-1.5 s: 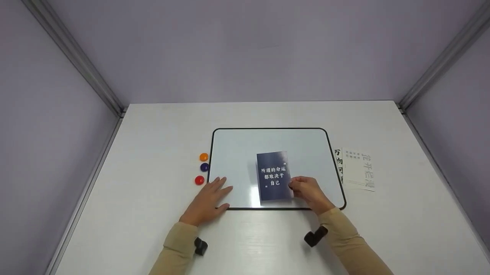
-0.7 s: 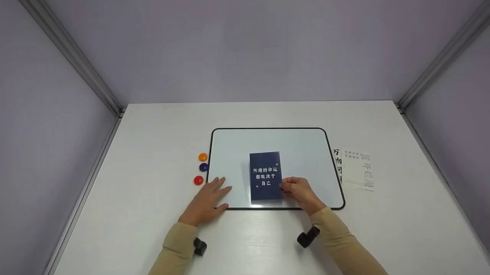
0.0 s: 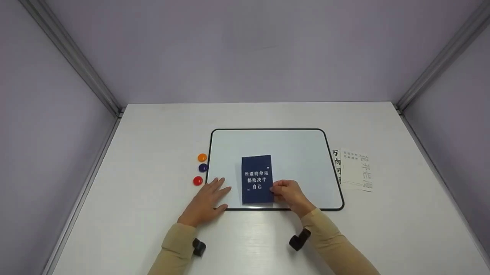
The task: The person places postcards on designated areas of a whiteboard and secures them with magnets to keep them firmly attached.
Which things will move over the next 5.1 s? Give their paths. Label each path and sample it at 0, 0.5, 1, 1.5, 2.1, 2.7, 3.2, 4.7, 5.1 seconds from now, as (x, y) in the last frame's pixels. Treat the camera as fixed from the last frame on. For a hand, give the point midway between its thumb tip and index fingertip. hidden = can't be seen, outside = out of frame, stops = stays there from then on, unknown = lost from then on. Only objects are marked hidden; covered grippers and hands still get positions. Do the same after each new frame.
dark blue postcard with white text: (257, 180) (253, 181) (252, 182) (249, 184) stops
right hand: (272, 187) (267, 188) (266, 191) (263, 192) (262, 192) (263, 194) (262, 199) (252, 209) (248, 212)

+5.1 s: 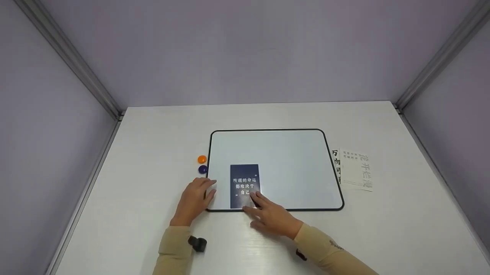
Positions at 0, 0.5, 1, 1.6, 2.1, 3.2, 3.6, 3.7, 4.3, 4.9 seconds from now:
left hand: (217, 184) (210, 182) (204, 182) (200, 184) (198, 184) (199, 182) (199, 181) (199, 181) (200, 181) (203, 177)

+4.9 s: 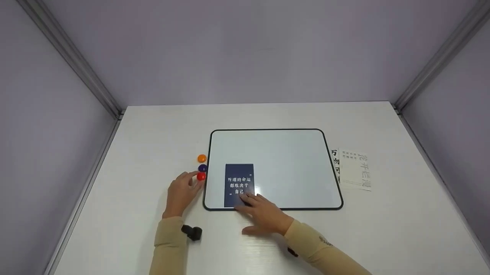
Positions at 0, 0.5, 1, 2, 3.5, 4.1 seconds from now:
red round magnet: (201, 176) (208, 175) (212, 172) (223, 169) (233, 165) (234, 164)
left hand: (203, 176) (210, 174) (214, 172) (224, 169) (234, 164) (235, 163)

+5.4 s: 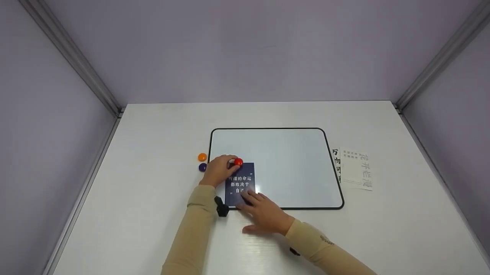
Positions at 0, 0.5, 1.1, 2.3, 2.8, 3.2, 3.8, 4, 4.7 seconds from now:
left hand: (240, 161) (240, 160) (240, 161) (236, 164) (235, 169) (235, 177) (230, 187) (228, 190) (226, 197)

